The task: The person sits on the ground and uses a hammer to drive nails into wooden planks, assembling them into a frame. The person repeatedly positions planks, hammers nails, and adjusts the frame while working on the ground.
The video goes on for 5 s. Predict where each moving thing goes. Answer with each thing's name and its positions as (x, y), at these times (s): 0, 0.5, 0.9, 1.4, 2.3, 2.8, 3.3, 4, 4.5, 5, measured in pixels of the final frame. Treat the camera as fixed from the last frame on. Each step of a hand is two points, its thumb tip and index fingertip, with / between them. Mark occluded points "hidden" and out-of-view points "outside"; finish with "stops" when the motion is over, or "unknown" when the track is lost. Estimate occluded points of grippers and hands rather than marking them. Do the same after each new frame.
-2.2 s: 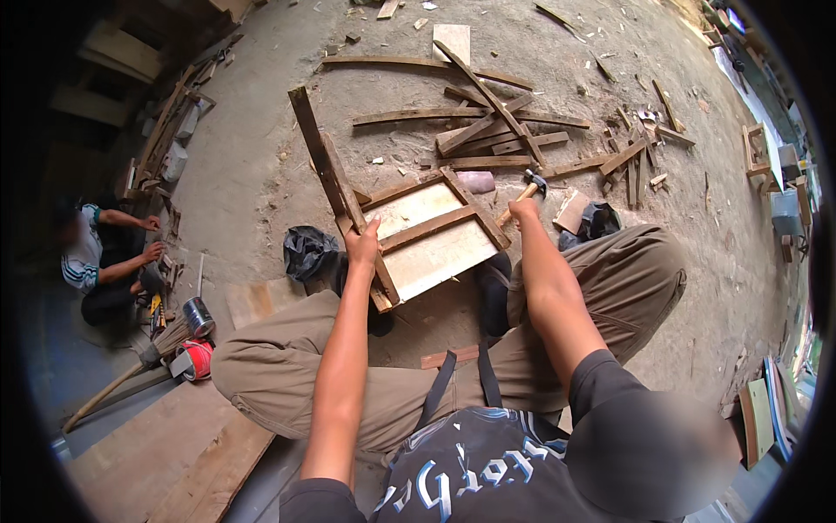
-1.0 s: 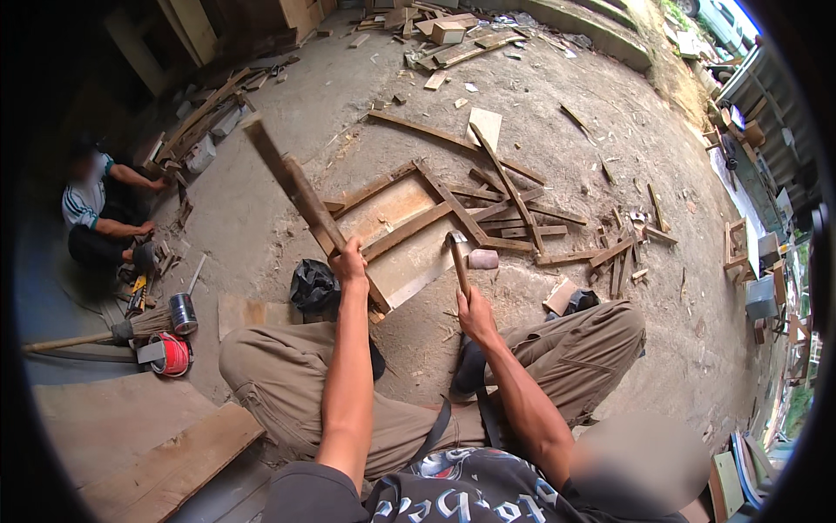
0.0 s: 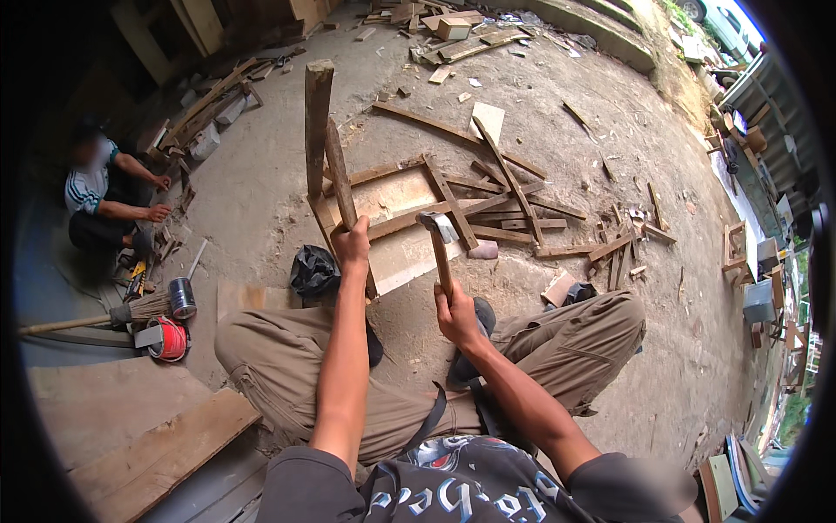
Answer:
wooden chair frame with plywood seat: (397, 225) (399, 220) (397, 221) (407, 225) (410, 226) (390, 230) (396, 229) (430, 238) (438, 224) (432, 217)
claw hammer with wooden handle: (441, 255) (451, 255) (460, 245) (473, 250) (470, 252) (478, 239) (541, 242) (515, 245) (512, 250) (524, 233)
left hand: (365, 220)/(364, 229) (361, 217)/(361, 228) (359, 218)/(359, 230) (366, 219)/(365, 233) (368, 216)/(367, 228) (363, 219)/(360, 232) (339, 231)/(335, 242) (362, 233)/(355, 242) (359, 223)/(354, 236) (351, 238)/(349, 250)
right hand: (438, 292)/(442, 289) (439, 290)/(442, 291) (444, 280)/(445, 282) (461, 274)/(463, 280) (465, 274)/(469, 279) (471, 269)/(472, 274) (511, 248)/(510, 257) (486, 256)/(491, 260) (486, 255)/(490, 255) (482, 250)/(490, 254)

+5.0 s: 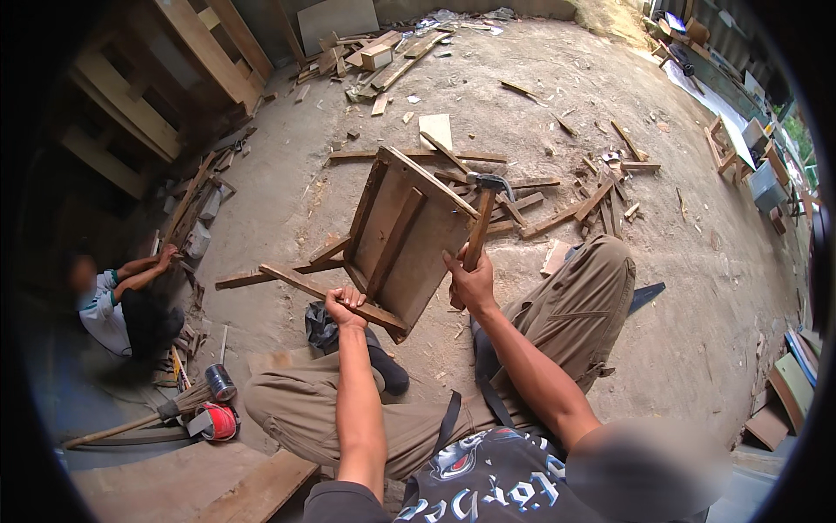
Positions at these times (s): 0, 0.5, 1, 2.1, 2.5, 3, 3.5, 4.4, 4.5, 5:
wooden chair frame with plywood seat: (396, 243) (376, 240) (374, 243) (351, 262) (348, 260) (342, 268) (345, 265) (364, 274) (364, 269) (365, 240)
claw hammer with wooden handle: (479, 225) (457, 218) (478, 232) (439, 290) (439, 286) (431, 295) (443, 287) (448, 274) (457, 258) (455, 199)
left hand: (338, 287)/(339, 297) (336, 297)/(341, 305) (323, 277)/(328, 288) (380, 255)/(373, 264) (377, 258)/(371, 267) (380, 257)/(373, 266) (374, 262)/(368, 270) (349, 275)/(347, 282) (334, 283)/(335, 289) (317, 300)/(318, 304)
right hand: (445, 256)/(457, 256) (417, 275)/(433, 267) (460, 256)/(466, 259) (438, 304)/(445, 316) (439, 305)/(445, 315) (443, 304)/(450, 315) (440, 304)/(447, 319) (446, 286)/(451, 304) (444, 273)/(455, 288) (426, 234)/(439, 228)

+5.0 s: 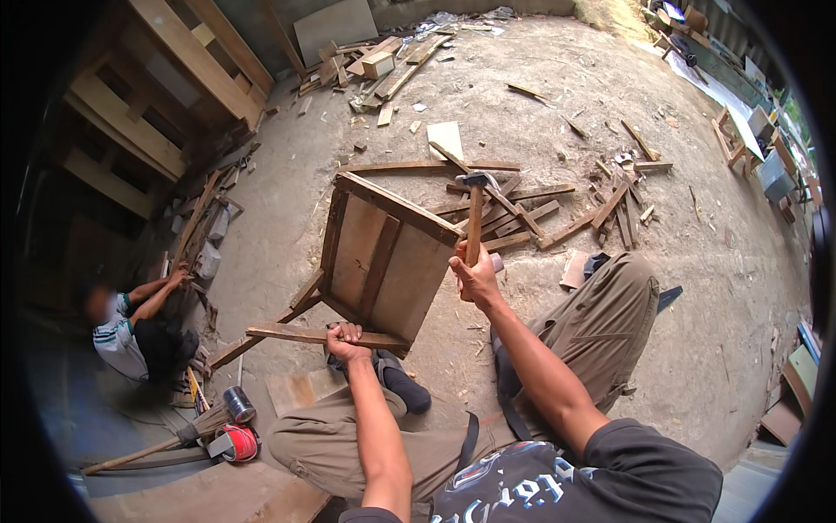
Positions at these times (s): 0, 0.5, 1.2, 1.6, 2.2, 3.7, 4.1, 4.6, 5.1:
wooden chair frame with plywood seat: (381, 264) (376, 264) (380, 252) (386, 246) (398, 270) (400, 275) (402, 275) (393, 288) (398, 282)
claw hammer with wooden handle: (474, 218) (476, 202) (465, 240) (430, 196) (436, 241) (491, 269) (454, 279) (433, 277) (428, 271)
left hand: (335, 325)/(336, 329) (331, 321)/(334, 328) (336, 325)/(339, 333) (347, 308)/(352, 314) (376, 304)/(388, 296) (402, 240)/(355, 237) (405, 244)/(358, 240) (403, 232)/(364, 239) (405, 245)/(362, 241)
right hand: (446, 258)/(458, 249) (482, 233)/(483, 236) (444, 264)/(461, 276) (437, 256)/(439, 252) (454, 292)/(446, 281) (485, 243)/(484, 241) (403, 230)/(417, 238) (361, 249)/(377, 248) (386, 228)/(402, 245)

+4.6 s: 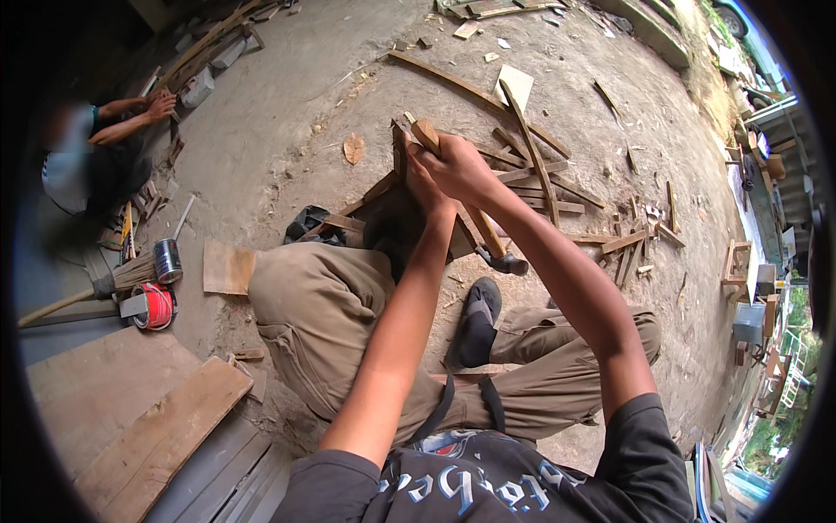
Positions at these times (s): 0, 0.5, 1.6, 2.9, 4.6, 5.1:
wooden chair frame with plywood seat: (411, 203) (422, 200) (428, 197) (426, 198) stops
claw hammer with wooden handle: (478, 220) (500, 219) (527, 288) (528, 252) (579, 277) (598, 286)
left hand: (455, 152)/(408, 135) (451, 167)/(406, 136) (449, 165)/(403, 134) (459, 176)/(411, 153) (517, 259)/(525, 255) (543, 255)/(541, 258)
right hand: (417, 147)/(430, 155) (481, 146)/(484, 174) (566, 299)/(561, 311) (506, 268)/(540, 266) (640, 274)/(628, 287) (637, 281)/(627, 291)

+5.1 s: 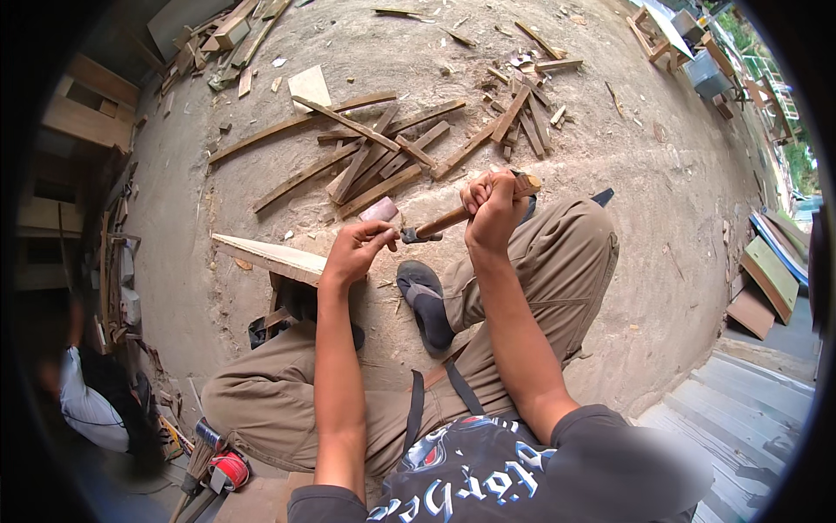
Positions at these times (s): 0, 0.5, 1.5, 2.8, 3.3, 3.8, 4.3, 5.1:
claw hammer with wooden handle: (452, 218) (571, 214) (393, 245) (313, 228) (328, 218) (341, 208) (346, 213) (368, 211)
left hand: (391, 231)/(396, 232) (508, 185)/(496, 178) (277, 233)/(271, 245) (280, 250)/(261, 250) (279, 250)/(260, 250) (280, 249)/(263, 249) (280, 248)/(264, 248) (271, 243)/(243, 258)
right hand: (494, 171)/(492, 191) (614, 186)/(602, 202) (381, 238)/(397, 242) (267, 176)/(290, 220) (336, 131)/(330, 197) (372, 112)/(348, 159) (379, 116)/(360, 152) (409, 132)/(388, 159)

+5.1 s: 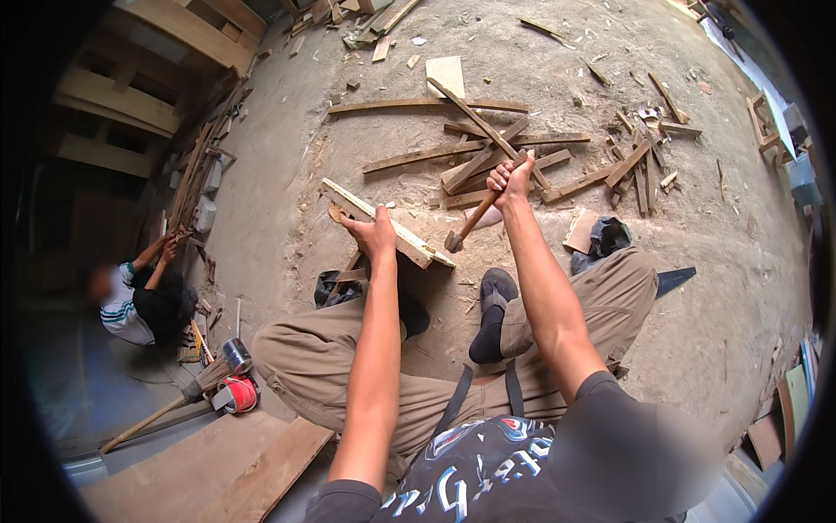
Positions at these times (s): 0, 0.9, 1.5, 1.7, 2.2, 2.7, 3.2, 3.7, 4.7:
wooden chair frame with plywood seat: (381, 233) (386, 233) (386, 233) (386, 233) (387, 231) (395, 233) (395, 230) (397, 230) (396, 223)
claw hammer with wooden handle: (479, 209) (644, 235) (581, 236) (524, 234) (520, 241) (493, 287) (451, 302) (468, 281) (471, 273)
left hand: (379, 205)/(346, 209) (600, 245)/(594, 243) (475, 191)/(477, 185) (351, 200)/(344, 197) (365, 204)/(346, 214) (394, 191)/(364, 178) (386, 200)/(369, 178) (384, 198)/(365, 178) (384, 193)/(368, 174)
right hand: (539, 150)/(513, 168) (706, 206)/(676, 212) (595, 200)/(586, 205) (529, 212)/(530, 211) (531, 250)/(539, 252) (510, 306)/(521, 303) (479, 304)/(492, 295) (482, 295)/(496, 289) (485, 295)/(497, 287)

